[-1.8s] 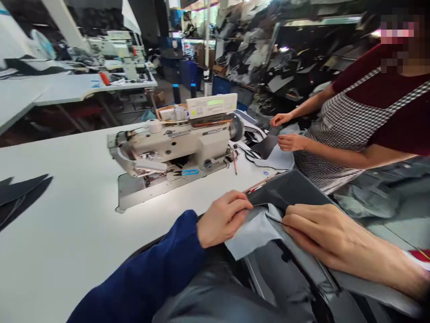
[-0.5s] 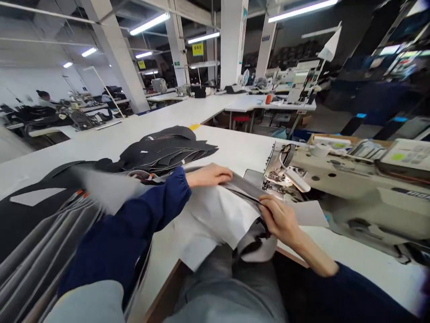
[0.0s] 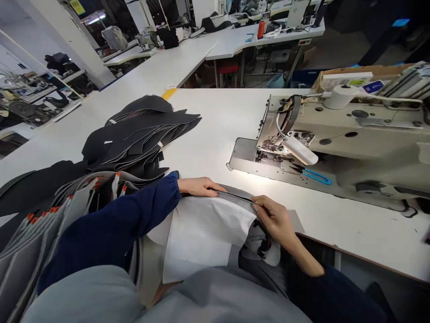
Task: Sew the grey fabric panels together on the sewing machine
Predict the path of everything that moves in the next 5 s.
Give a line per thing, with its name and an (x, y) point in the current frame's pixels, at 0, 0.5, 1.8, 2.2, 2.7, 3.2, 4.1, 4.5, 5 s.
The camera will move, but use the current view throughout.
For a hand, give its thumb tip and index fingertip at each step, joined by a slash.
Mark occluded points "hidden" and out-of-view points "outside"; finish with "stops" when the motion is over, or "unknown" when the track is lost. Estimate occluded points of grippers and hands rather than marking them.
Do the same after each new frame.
grey panel assembly with white lining: (212, 231) (198, 201) (202, 154) (214, 161) (205, 159) (204, 158) (229, 141) stops
left hand: (220, 197)/(222, 198) (213, 175)/(208, 172) (206, 119)/(203, 116) (233, 194)/(237, 186) (228, 192)/(233, 184) (224, 187)/(233, 184) (249, 168)/(249, 169) (255, 165)/(256, 164) (255, 163)/(256, 163)
right hand: (256, 206)/(255, 210) (241, 195)/(240, 204) (239, 188)/(237, 197) (240, 186)/(239, 195) (240, 190)/(238, 195) (239, 200)/(230, 192) (246, 185)/(248, 176) (252, 178)/(254, 172) (253, 177)/(254, 171)

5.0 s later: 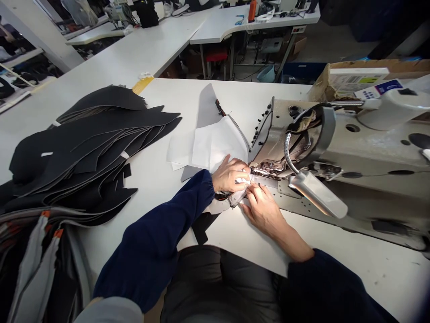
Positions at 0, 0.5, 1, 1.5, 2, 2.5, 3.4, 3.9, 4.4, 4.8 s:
grey panel assembly with white lining: (214, 148) (212, 153) (219, 163) (219, 159) (214, 153) (215, 150) stops
left hand: (246, 183)/(247, 181) (249, 185)/(250, 185) (256, 194)/(259, 199) (255, 193)/(257, 199) (246, 184)/(248, 184) (247, 183)/(248, 184) (249, 182)/(249, 183) (245, 188)/(250, 184) stops
right hand: (243, 202)/(245, 193) (371, 265)/(359, 257) unknown

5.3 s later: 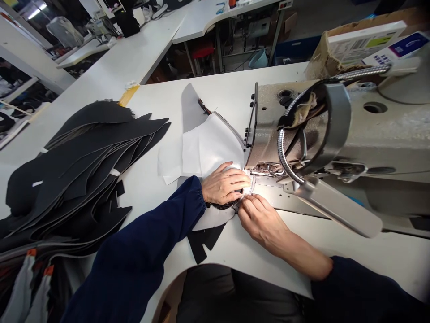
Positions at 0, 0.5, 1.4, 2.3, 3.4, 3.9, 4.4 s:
grey panel assembly with white lining: (207, 154) (208, 153) (205, 153) (202, 156) (198, 156) (198, 155) (204, 150)
left hand: (242, 194)/(251, 187) (247, 193)/(251, 184) (246, 191)/(250, 186) (249, 186)/(251, 181) (246, 184)/(245, 180) (246, 181)/(243, 177) (252, 186)/(256, 187)
right hand: (245, 212)/(242, 212) (246, 210)/(243, 209) (247, 206)/(246, 207) (252, 203)/(246, 201) (250, 199)/(245, 198) (249, 198)/(246, 196) (284, 240)/(280, 235)

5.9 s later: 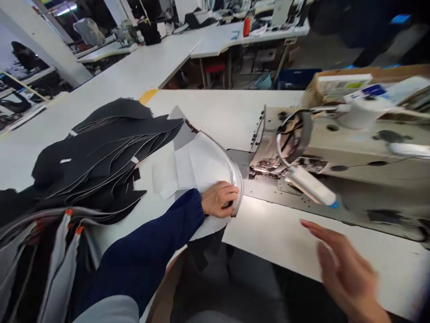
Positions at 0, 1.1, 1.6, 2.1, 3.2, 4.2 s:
grey panel assembly with white lining: (200, 170) (209, 203) (204, 217) (199, 213) (198, 205) hidden
left hand: (234, 207)/(237, 202) (224, 226)/(224, 223) unknown
right hand: (300, 238)/(291, 225) (230, 264)/(226, 245) (205, 286)/(189, 260) (200, 287)/(186, 271) (198, 291)/(187, 280) unknown

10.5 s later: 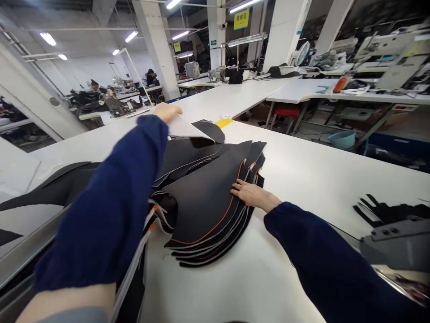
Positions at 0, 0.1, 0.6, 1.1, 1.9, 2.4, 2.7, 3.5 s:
black panel with orange piping: (205, 190) (207, 193) (238, 256) (265, 247) (265, 253) (278, 255) (283, 254) (285, 273)
curved grey-backed fabric panel: (187, 130) (185, 132) (280, 276) (283, 302) outside outside outside outside
left hand: (183, 110)/(178, 114) (182, 98)/(180, 105) (264, 260)/(254, 250) (329, 276)/(325, 250) (333, 296)/(336, 278) (352, 308)/(350, 284) (358, 311)/(352, 284) outside/(352, 321)
right hand: (239, 194)/(230, 192) (236, 194)/(230, 192) (305, 303)/(294, 290) outside outside outside outside unknown

